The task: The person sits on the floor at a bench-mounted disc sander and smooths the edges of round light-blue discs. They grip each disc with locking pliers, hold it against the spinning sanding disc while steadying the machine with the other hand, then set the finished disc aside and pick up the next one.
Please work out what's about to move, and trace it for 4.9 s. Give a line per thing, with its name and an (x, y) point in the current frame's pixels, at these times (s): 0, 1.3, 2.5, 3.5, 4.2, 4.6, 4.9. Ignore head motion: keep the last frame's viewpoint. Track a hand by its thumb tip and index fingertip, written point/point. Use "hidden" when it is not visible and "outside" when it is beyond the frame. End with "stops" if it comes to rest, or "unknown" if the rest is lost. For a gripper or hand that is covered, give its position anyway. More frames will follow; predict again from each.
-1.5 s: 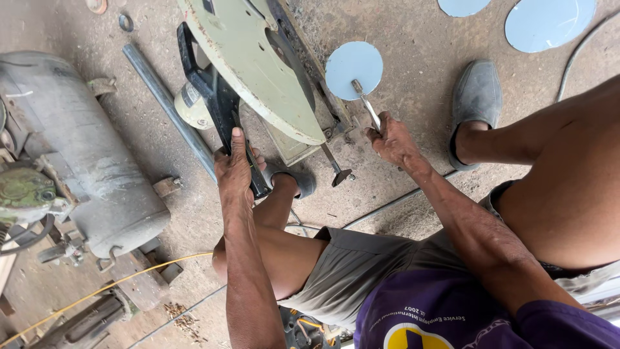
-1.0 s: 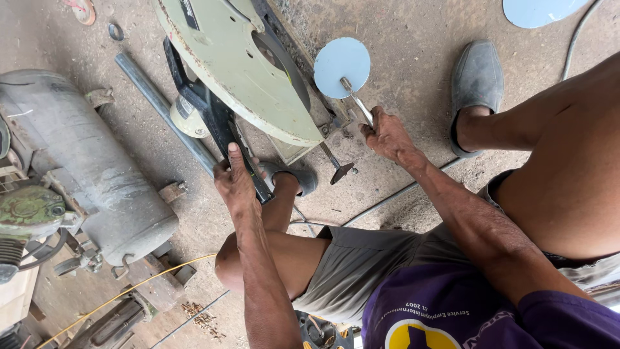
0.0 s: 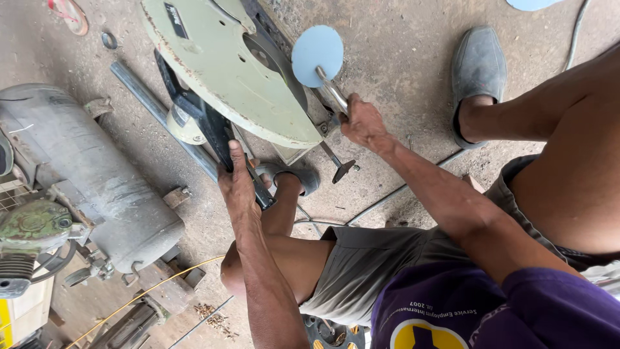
light-blue metal disc: (318, 55) (324, 77) (309, 59) (332, 75) (312, 63) (314, 72) (326, 94)
steel locking pliers: (335, 93) (365, 94) (345, 81) (374, 62) (350, 67) (355, 61) (364, 71)
left hand: (234, 143)/(237, 154) (244, 141)/(239, 148) stops
right hand: (347, 117)/(350, 108) (375, 109)/(377, 104) (357, 95)/(348, 85) (392, 68)/(377, 58) (356, 72)/(362, 62) (362, 69)/(361, 52) (375, 76)/(375, 58)

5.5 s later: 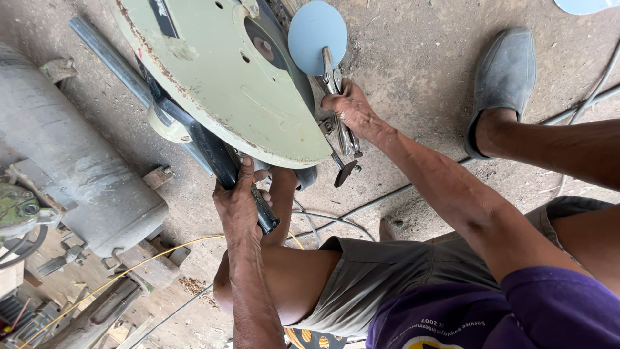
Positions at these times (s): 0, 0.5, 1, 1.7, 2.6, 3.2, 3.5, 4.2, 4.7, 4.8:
light-blue metal disc: (318, 38) (321, 49) (338, 59) (328, 111) (330, 97) (339, 62) (326, 75) (362, 35) outside outside
steel locking pliers: (337, 97) (358, 100) (381, 88) (372, 118) (379, 116) (367, 107) (354, 115) (369, 96) (416, 62) (429, 55)
right hand: (324, 104)/(330, 90) (343, 112)/(346, 99) (370, 100)/(366, 89) (367, 137)/(361, 127) (380, 136)/(373, 116) (349, 105)/(345, 101) (336, 117)/(337, 120) (354, 107)/(358, 94) (391, 66)/(401, 65) (404, 58)/(415, 55)

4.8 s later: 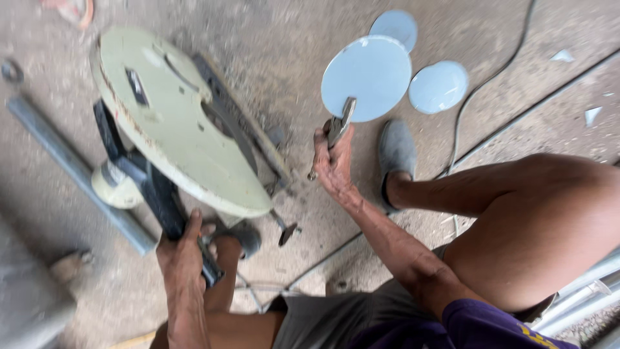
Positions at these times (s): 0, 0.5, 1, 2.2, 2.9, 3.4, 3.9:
light-blue metal disc: (366, 78) (416, 44) (286, 94) (263, 136) (254, 122) (257, 128) (276, 152)
steel locking pliers: (336, 132) (370, 105) (323, 123) (304, 145) (289, 143) (296, 142) (314, 134)
right hand: (320, 134)/(327, 132) (347, 100)/(358, 94) (312, 127)/(321, 122) (306, 151)/(303, 144) (295, 150)/(295, 142) (300, 147)/(297, 139) (313, 142)/(313, 135)

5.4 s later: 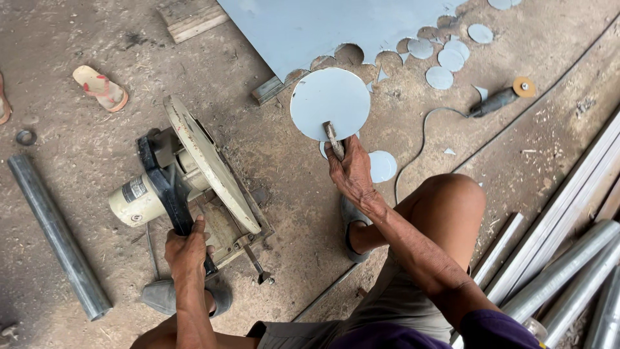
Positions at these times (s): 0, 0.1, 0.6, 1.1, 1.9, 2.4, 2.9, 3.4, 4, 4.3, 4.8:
light-blue metal disc: (330, 104) (331, 108) (348, 116) (334, 130) (282, 163) (246, 177) (247, 192) (250, 211) (245, 188) (235, 193) (256, 217)
steel locking pliers: (336, 147) (337, 149) (350, 160) (340, 171) (296, 206) (255, 207) (263, 219) (288, 227) (266, 223) (267, 230) (291, 227)
right hand: (327, 145)/(336, 128) (331, 148)/(340, 135) (336, 160)/(342, 157) (332, 176)/(347, 170) (283, 207)/(292, 188) (255, 195)/(250, 189) (262, 208)/(254, 208) (283, 235)/(273, 224) (262, 231)/(263, 216) (265, 241)/(266, 227) (294, 236)/(289, 226)

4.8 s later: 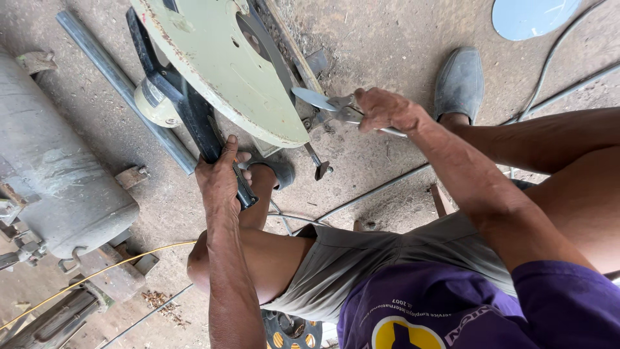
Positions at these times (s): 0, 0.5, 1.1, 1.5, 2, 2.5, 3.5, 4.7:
light-blue metal disc: (315, 99) (330, 55) (307, 86) (307, 92) (288, 71) (324, 82) outside (351, 30)
steel locking pliers: (360, 113) (344, 102) (343, 119) (349, 126) (320, 117) (370, 117) (527, 188) (436, 88)
left hand: (234, 136)/(229, 141) (233, 135)/(225, 137) (234, 135)/(230, 141) (234, 135)/(229, 140) (234, 134)/(230, 140) (231, 134)/(229, 145) (188, 164)/(162, 150) (284, 170)/(277, 106)
right hand: (363, 127)/(358, 111) (331, 104)/(330, 97) (328, 127)/(326, 126) (336, 139)/(341, 138) (305, 128)/(309, 129) (356, 125)/(361, 121) (602, 233)/(481, 158) (393, 124)/(413, 78)

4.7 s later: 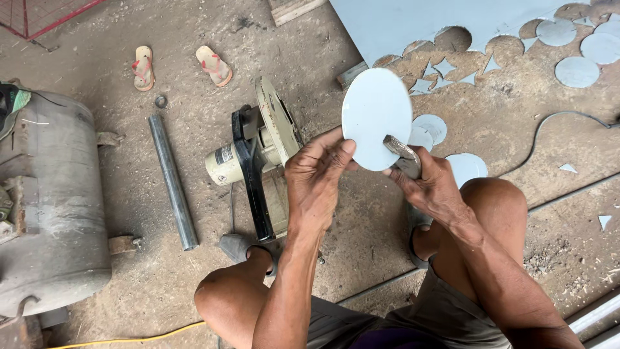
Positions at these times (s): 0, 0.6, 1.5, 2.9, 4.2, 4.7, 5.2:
light-blue metal disc: (377, 118) (366, 137) (360, 138) (319, 196) (326, 200) (355, 139) (344, 218)
steel locking pliers: (407, 159) (396, 174) (393, 174) (325, 234) (352, 227) (403, 188) (394, 255)
left hand: (352, 146)/(350, 130) (323, 169)/(325, 161) (317, 192)/(320, 178) (270, 204)/(257, 205) (269, 205)/(257, 205) (287, 188)/(257, 175) (338, 197)/(336, 194)
right hand: (387, 177)/(397, 152) (413, 179)/(405, 159) (402, 182)/(397, 166) (316, 232)/(321, 218) (341, 236)/(339, 228) (395, 190)/(385, 182) (413, 265)/(379, 256)

